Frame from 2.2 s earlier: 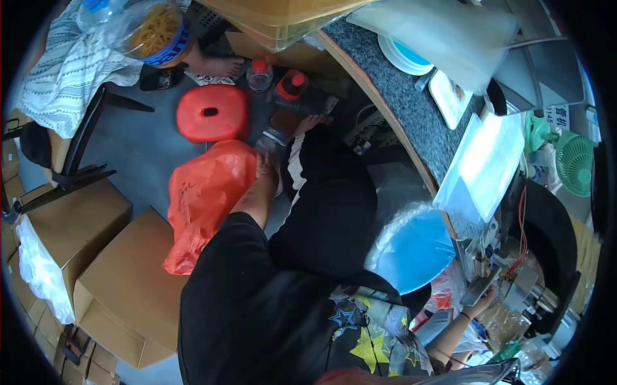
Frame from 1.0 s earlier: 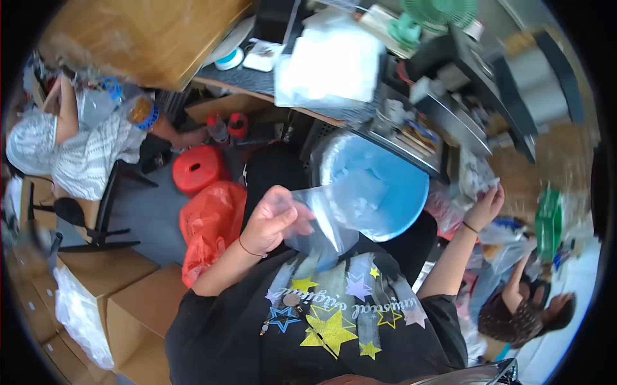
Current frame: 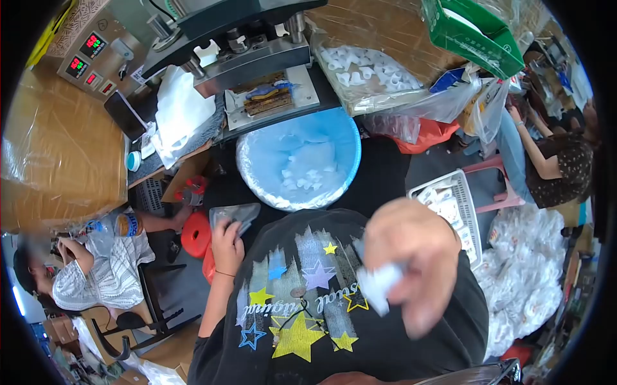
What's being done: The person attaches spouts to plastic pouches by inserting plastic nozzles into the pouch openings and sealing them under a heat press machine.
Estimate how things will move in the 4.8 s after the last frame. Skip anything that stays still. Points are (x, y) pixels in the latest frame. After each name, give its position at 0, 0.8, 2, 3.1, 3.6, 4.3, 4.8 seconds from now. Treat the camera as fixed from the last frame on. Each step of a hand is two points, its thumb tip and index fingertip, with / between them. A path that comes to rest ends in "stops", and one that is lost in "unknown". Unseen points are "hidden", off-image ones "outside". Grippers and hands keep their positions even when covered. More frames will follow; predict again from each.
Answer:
clear plastic pouch: (234, 218) (233, 196) (294, 159) (269, 127) hidden hidden hidden
white plastic spout: (379, 284) (304, 150) (286, 121) hidden hidden hidden hidden
clear plastic pouch: hidden hidden hidden (205, 141) (218, 118) (292, 153) (269, 136)
left hand: (238, 238)/(238, 222) (229, 208)/(229, 197) (283, 161)/(292, 168) (203, 149)/(201, 136) (211, 134)/(215, 135) (283, 158)/(292, 153) (202, 118)/(179, 115)
right hand: (390, 302)/(380, 315) (307, 149)/(304, 145) (281, 115)/(290, 112) (343, 77)/(342, 68) (340, 65)/(344, 63) (340, 81)/(337, 70) (357, 80)/(363, 66)

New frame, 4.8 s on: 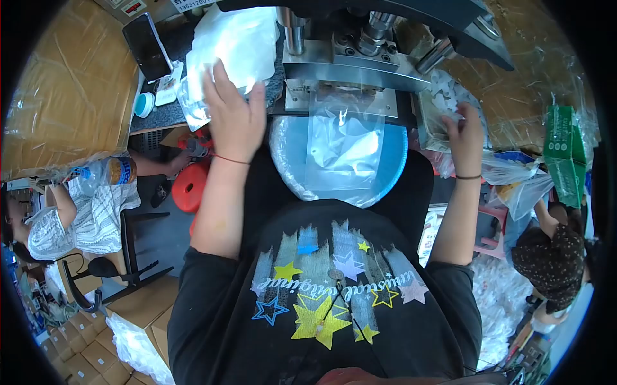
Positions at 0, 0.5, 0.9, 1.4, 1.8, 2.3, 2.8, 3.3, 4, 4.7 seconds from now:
clear plastic pouch: (207, 104) (329, 144) (374, 178) (349, 129) (344, 137) hidden hidden hidden hidden hidden
white plastic spout: hidden (373, 140) (394, 147) (350, 86) hidden hidden hidden hidden hidden hidden
clear plastic pouch: hidden hidden hidden hidden hidden (339, 143) (364, 175) (341, 139) hidden hidden
clear plastic pouch: hidden hidden hidden hidden hidden hidden hidden hidden (338, 135) (376, 174)
white plastic spout: hidden hidden hidden hidden hidden hidden hidden hidden (384, 134) (399, 137)
left hand: (266, 86)/(232, 69) (309, 145)/(309, 149) (363, 174)/(368, 178) (339, 132)/(347, 122) (262, 92)/(241, 64) (320, 145)/(318, 150) (360, 171)/(364, 168) (298, 93)/(293, 92) (314, 141)/(311, 146) (370, 173)/(370, 177)
right hand: (447, 117)/(458, 106) (378, 145)/(376, 133) (396, 141)/(395, 136) (436, 111)/(434, 99) (438, 111)/(441, 101) (379, 136)/(386, 125) (422, 107)/(422, 96) (438, 109)/(446, 101) (374, 142)/(381, 131) (397, 135)/(400, 129)

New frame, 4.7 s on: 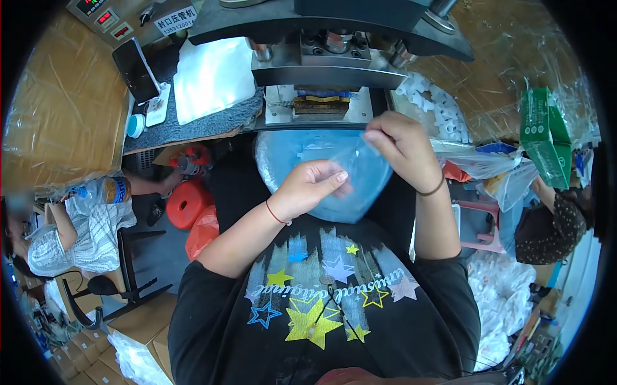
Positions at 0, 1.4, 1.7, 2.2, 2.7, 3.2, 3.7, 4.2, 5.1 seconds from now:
clear plastic pouch: hidden (308, 146) (342, 180) (357, 186) (356, 180) (331, 147) (322, 155) hidden hidden
white plastic spout: hidden (341, 141) (361, 144) (371, 148) (366, 144) (332, 102) hidden hidden hidden
left hand: (347, 178)/(348, 183) (286, 156)/(291, 154) (328, 174)/(334, 182) (345, 180)/(351, 187) (344, 178)/(349, 185) (322, 157)/(329, 149) (244, 118)/(230, 90) (305, 160)/(307, 162) (325, 164)/(330, 160)
right hand: (367, 139)/(370, 134) (344, 148)/(344, 138) (364, 141)/(361, 134) (376, 140)/(377, 138) (367, 146)/(370, 137) (420, 115)/(421, 106) (424, 114)/(429, 105) (346, 128)/(349, 119) (432, 119)/(436, 105)

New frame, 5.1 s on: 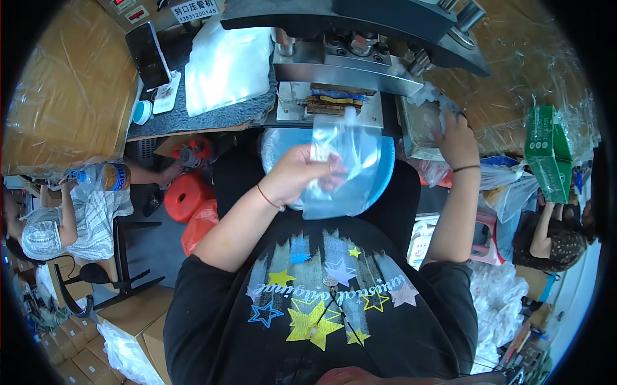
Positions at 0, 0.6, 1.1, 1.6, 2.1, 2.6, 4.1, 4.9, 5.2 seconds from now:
clear plastic pouch: (342, 167) (335, 153) hidden hidden hidden hidden hidden hidden hidden
clear plastic pouch: hidden hidden (335, 154) (363, 193) (334, 144) (331, 152) hidden hidden hidden
white plastic spout: hidden hidden (382, 137) (384, 162) (335, 99) hidden hidden hidden hidden
clear plastic pouch: hidden hidden hidden hidden hidden (252, 117) (338, 155) (338, 136) hidden
clear plastic pouch: hidden hidden hidden hidden hidden hidden hidden (297, 130) (347, 167)
white plastic spout: hidden hidden hidden hidden hidden hidden hidden (364, 149) (364, 136)
left hand: (335, 165)/(340, 160) (257, 108)/(244, 79) (307, 157)/(309, 157) (352, 188)/(360, 193) (325, 142)/(332, 134) (253, 132)/(254, 106) (331, 154)/(336, 148) (284, 139)/(288, 145) (335, 167)/(335, 173)
right hand: (440, 128)/(444, 115) (424, 125)/(430, 113) (374, 146)/(384, 133) (385, 178)/(389, 155) (433, 123)/(432, 105) (438, 141)/(437, 132) (428, 130)/(427, 120) (374, 147)/(372, 142) (371, 138)/(370, 130)

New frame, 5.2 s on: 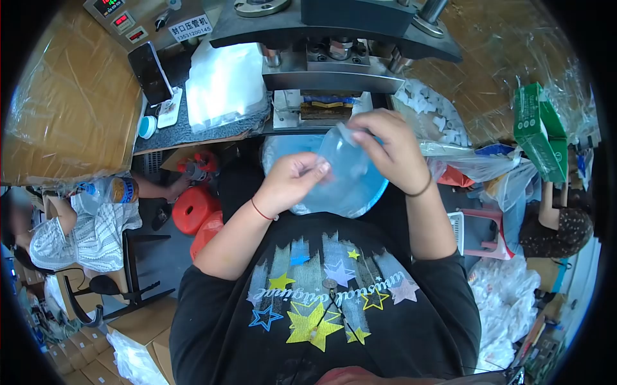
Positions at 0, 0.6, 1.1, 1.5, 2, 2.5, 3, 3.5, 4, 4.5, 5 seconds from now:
clear plastic pouch: (337, 166) (356, 187) (329, 153) (330, 154) (330, 163) (349, 176) (453, 195) hidden hidden hidden hidden
white plastic spout: (349, 134) (371, 145) (356, 133) (345, 125) (332, 115) (359, 158) hidden hidden hidden hidden hidden
clear plastic pouch: hidden hidden hidden hidden hidden hidden hidden hidden (117, 114) (214, 139) (225, 134)
left hand: (327, 167)/(329, 173) (352, 187)/(358, 192) (319, 145)/(326, 140) (318, 145)/(325, 142) (319, 169)/(326, 164) (337, 196)/(342, 189) (275, 178)/(274, 170) (137, 128)/(129, 125) (110, 138)/(112, 143) (186, 127)/(184, 126) (238, 141)/(229, 126)
right hand: (356, 135)/(355, 128) (378, 143)/(371, 135) (426, 124)/(427, 116) (427, 117)/(429, 107) (415, 119)/(418, 107) (375, 186)/(379, 161) (466, 191)/(463, 183) (480, 153)/(479, 154) (468, 152)/(477, 152) (442, 183)/(448, 176) (411, 120)/(409, 105)

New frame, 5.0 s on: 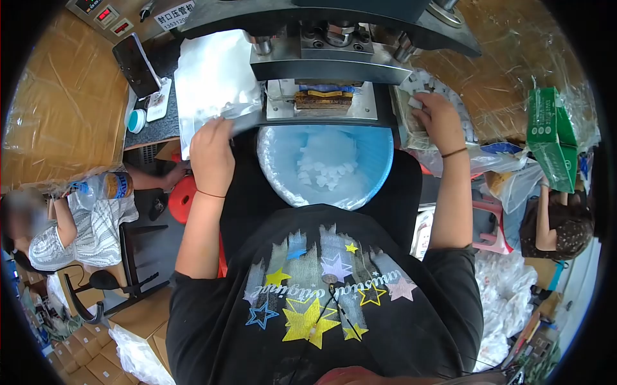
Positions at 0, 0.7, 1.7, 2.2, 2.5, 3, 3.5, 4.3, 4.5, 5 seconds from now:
clear plastic pouch: (222, 127) (341, 162) (322, 138) (327, 131) (327, 131) hidden hidden hidden hidden hidden
white plastic spout: (415, 103) (368, 131) (323, 91) (326, 91) (328, 91) hidden hidden hidden hidden hidden
clear plastic pouch: hidden hidden hidden (241, 113) (298, 145) (349, 185) (332, 148) hidden hidden hidden
white plastic spout: hidden hidden hidden (439, 112) (366, 138) (369, 148) (329, 105) hidden hidden hidden
clear plastic pouch: hidden hidden hidden hidden hidden hidden hidden (331, 145) (345, 166) (330, 143)
white plastic spout: hidden hidden hidden hidden hidden hidden hidden (370, 125) (364, 132) (328, 92)
left hand: (236, 132)/(225, 117) (324, 172)/(323, 171) (316, 125)/(321, 129) (249, 125)/(242, 103) (281, 146)/(280, 147) (346, 184)/(353, 187) (314, 126)/(315, 119) (310, 151)/(313, 151) (338, 164)/(346, 170) (323, 139)/(330, 128)
right hand: (419, 112)/(417, 97) (379, 133)/(376, 131) (418, 112)/(421, 96) (432, 113)/(444, 104) (371, 143)/(365, 133) (375, 140)/(365, 131) (419, 107)/(425, 96) (368, 126)/(366, 119) (367, 126)/(371, 121) (421, 111)/(422, 100)

